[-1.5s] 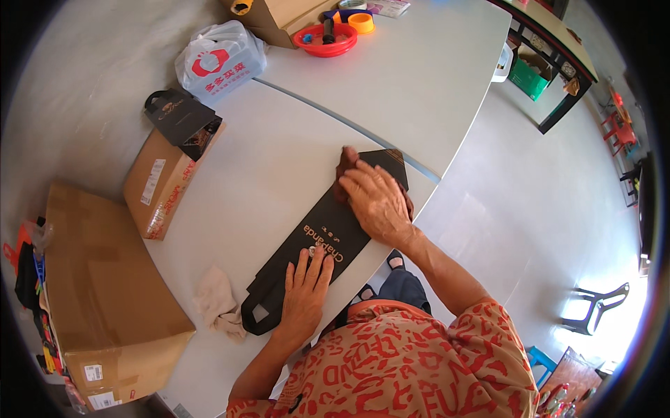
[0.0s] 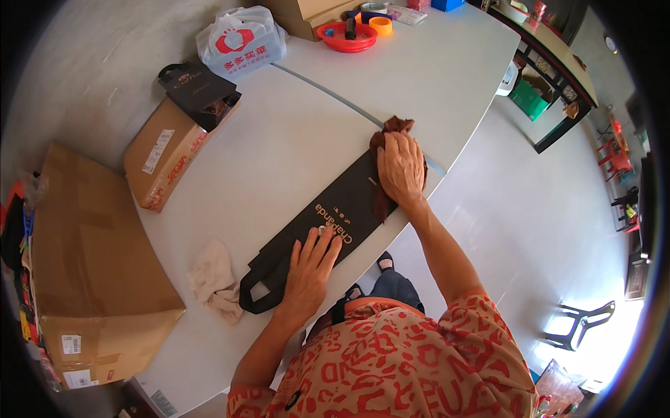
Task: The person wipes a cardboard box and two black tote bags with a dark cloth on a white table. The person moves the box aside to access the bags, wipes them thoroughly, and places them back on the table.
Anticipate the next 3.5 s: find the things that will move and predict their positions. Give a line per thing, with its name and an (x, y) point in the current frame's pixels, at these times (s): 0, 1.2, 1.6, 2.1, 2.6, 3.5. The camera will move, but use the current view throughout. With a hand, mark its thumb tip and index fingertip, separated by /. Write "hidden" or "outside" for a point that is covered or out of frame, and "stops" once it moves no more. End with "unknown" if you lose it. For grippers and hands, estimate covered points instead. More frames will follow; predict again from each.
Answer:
dark brown cloth: (393, 144) (364, 171) (373, 149) (293, 228) (373, 162) (282, 240)
left hand: (320, 264)/(338, 238) (321, 266)/(340, 241) (308, 275)/(310, 250) (308, 267)/(271, 230) (307, 268)/(276, 232) (308, 275)/(250, 226)
right hand: (381, 150)/(388, 134) (362, 170)/(361, 159) (373, 148)/(374, 134) (293, 240)/(284, 224) (378, 167)/(374, 150) (276, 233)/(265, 226)

